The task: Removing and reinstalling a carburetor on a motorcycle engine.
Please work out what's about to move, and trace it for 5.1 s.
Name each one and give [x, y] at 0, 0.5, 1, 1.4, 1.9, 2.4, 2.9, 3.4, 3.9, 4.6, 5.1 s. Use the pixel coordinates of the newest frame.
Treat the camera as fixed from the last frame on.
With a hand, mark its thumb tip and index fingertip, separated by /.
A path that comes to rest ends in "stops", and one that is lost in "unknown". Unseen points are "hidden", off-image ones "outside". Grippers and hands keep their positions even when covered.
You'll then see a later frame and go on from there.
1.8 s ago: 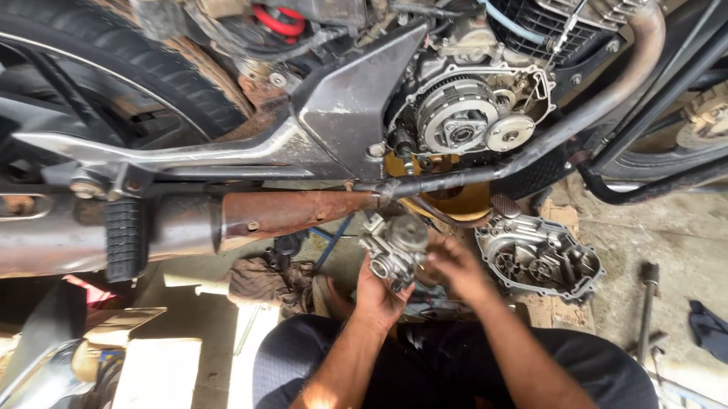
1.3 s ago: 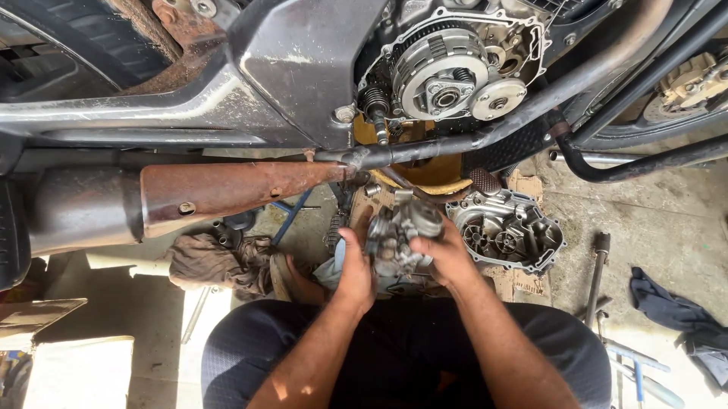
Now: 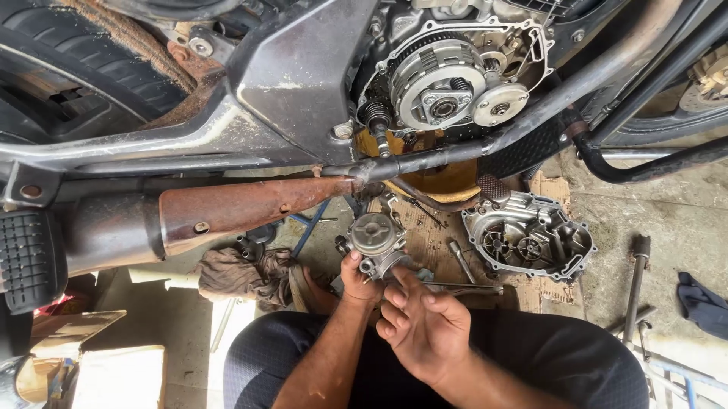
silver metal carburetor: [377, 244] [360, 225] [363, 229] [362, 229] [350, 225] [338, 233] [341, 223] [359, 230] [354, 226] [352, 229] [361, 233]
left hand: [354, 253]/[383, 232] [335, 224]/[369, 208] [337, 233]/[371, 218] [340, 233]/[375, 227] [327, 231]/[355, 208] [340, 270]/[328, 251] [319, 230]/[345, 200] [337, 239]/[372, 223] [331, 230]/[360, 208] [329, 234]/[362, 217] [339, 243]/[371, 223]
right hand: [428, 296]/[395, 271] [413, 408]/[337, 342] [414, 303]/[378, 250] [405, 295]/[381, 240] [398, 312]/[364, 254] [405, 293]/[365, 238] [395, 307]/[360, 248] [409, 293]/[373, 245] [409, 316]/[366, 256] [420, 297]/[375, 246] [414, 305]/[376, 246]

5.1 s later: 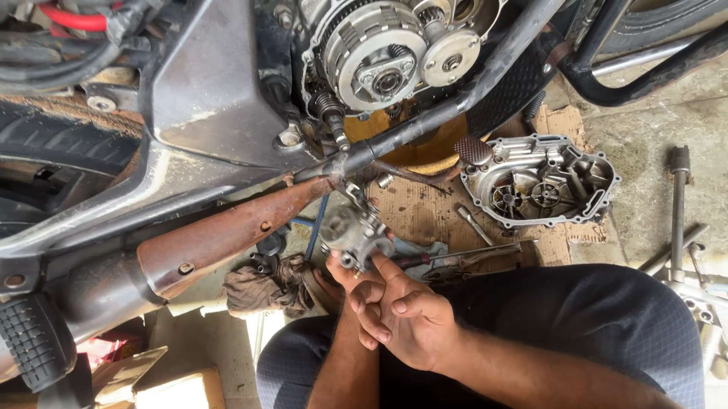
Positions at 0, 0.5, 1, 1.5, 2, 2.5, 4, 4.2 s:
silver metal carburetor: [355, 232] [360, 225] [367, 224] [348, 223] [362, 229] [340, 225] [360, 225] [346, 225]
left hand: [333, 247]/[364, 219] [335, 234]/[370, 209] [344, 237]/[374, 220] [324, 233]/[359, 209] [341, 242]/[374, 222] [315, 236]/[347, 202] [336, 238]/[365, 218] [320, 237]/[355, 212]
right hand: [399, 308]/[359, 249] [404, 311]/[361, 251] [397, 294]/[362, 242] [406, 337]/[349, 266] [401, 296]/[366, 245] [401, 315]/[351, 257] [402, 295]/[368, 249] [408, 291]/[359, 251]

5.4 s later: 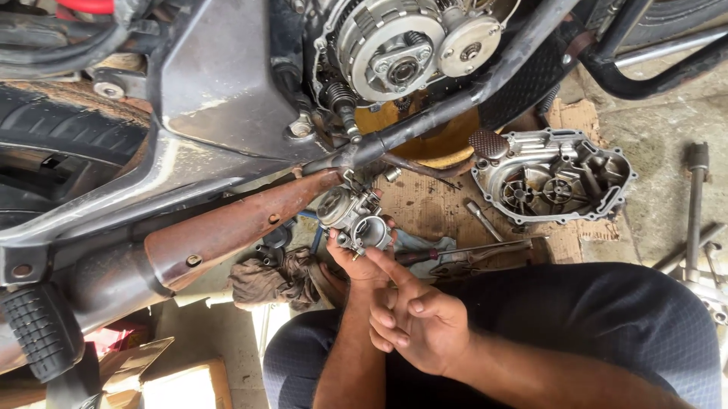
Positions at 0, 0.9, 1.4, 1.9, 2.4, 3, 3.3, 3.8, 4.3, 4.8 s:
silver metal carburetor: [354, 218] [354, 215] [359, 216] [359, 218] [353, 219] [370, 219] [355, 216] [362, 223] [375, 251] [424, 248]
left hand: [328, 228]/[362, 199] [330, 226]/[364, 200] [338, 229]/[377, 202] [336, 229]/[367, 209] [327, 230]/[363, 206] [342, 228]/[371, 205] [331, 226]/[364, 203] [328, 222]/[367, 198] [343, 233]/[393, 241] [356, 254]/[360, 241]
right hand: [418, 304]/[367, 251] [417, 286]/[372, 242] [425, 270]/[378, 236] [420, 280]/[373, 240] [424, 282]/[370, 240] [422, 275]/[377, 244] [424, 278]/[368, 243] [407, 241]/[406, 224] [404, 271]/[389, 230] [459, 249]/[427, 232]

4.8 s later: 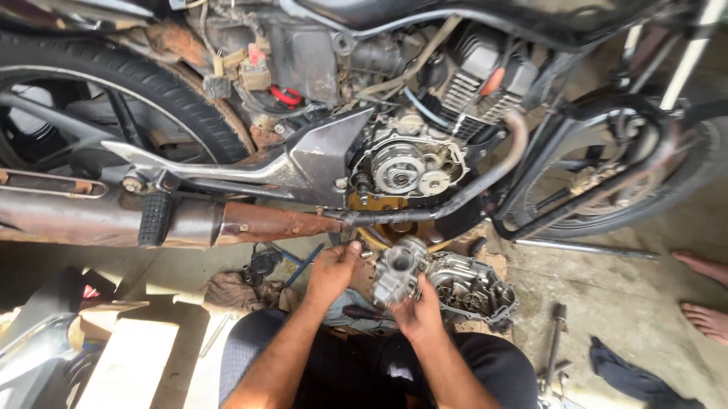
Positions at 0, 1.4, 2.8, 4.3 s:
silver metal carburetor: [399, 270] [432, 208] [415, 174] [421, 166]
thin blue-gray hose: [423, 111] [423, 111] [423, 114] [404, 120]
left hand: [364, 251]/[362, 254] [393, 206]/[396, 175] [424, 198]/[394, 153] [421, 186]/[406, 140]
right hand: [421, 273]/[403, 263] [459, 215]/[430, 198] [419, 113]/[411, 95] [420, 133]/[425, 117]

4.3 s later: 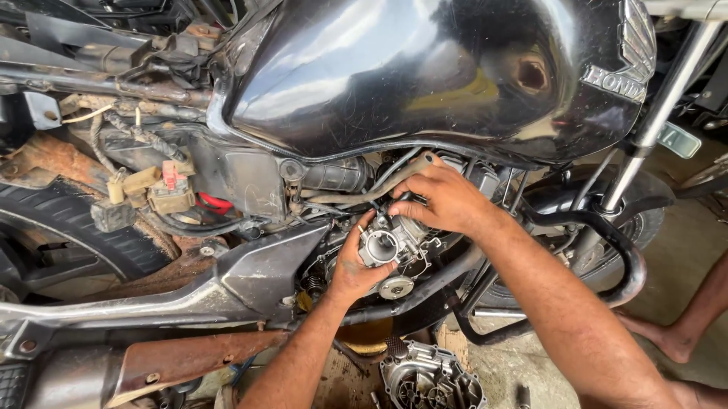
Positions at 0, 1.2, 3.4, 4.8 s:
silver metal carburetor: [392, 242] [398, 247] [339, 372] [343, 404]
thin blue-gray hose: [378, 206] [369, 209] [427, 233] [427, 233]
left hand: [395, 265]/[374, 213] [398, 270]/[385, 219] [335, 391]/[331, 360] [344, 391]/[337, 357]
right hand: [395, 217]/[398, 197] [409, 229]/[405, 214] [413, 245]/[415, 207] outside

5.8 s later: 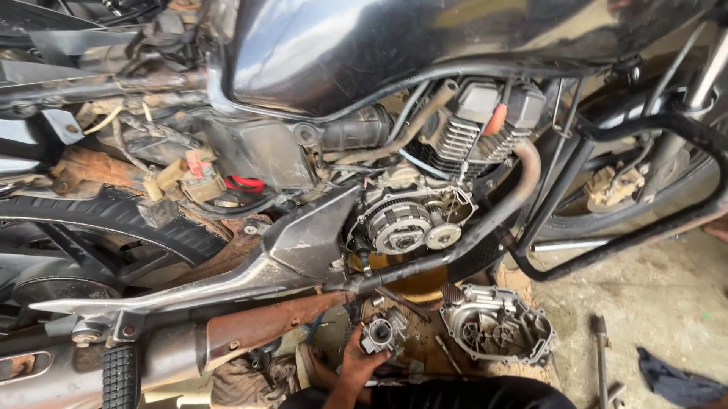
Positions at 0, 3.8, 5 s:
silver metal carburetor: [383, 333] [392, 327] [414, 204]
left hand: [387, 352]/[374, 322] [387, 370]/[369, 320] [407, 228]/[394, 174]
right hand: outside/[618, 380] [434, 190]/[431, 170] [441, 185]/[428, 168]

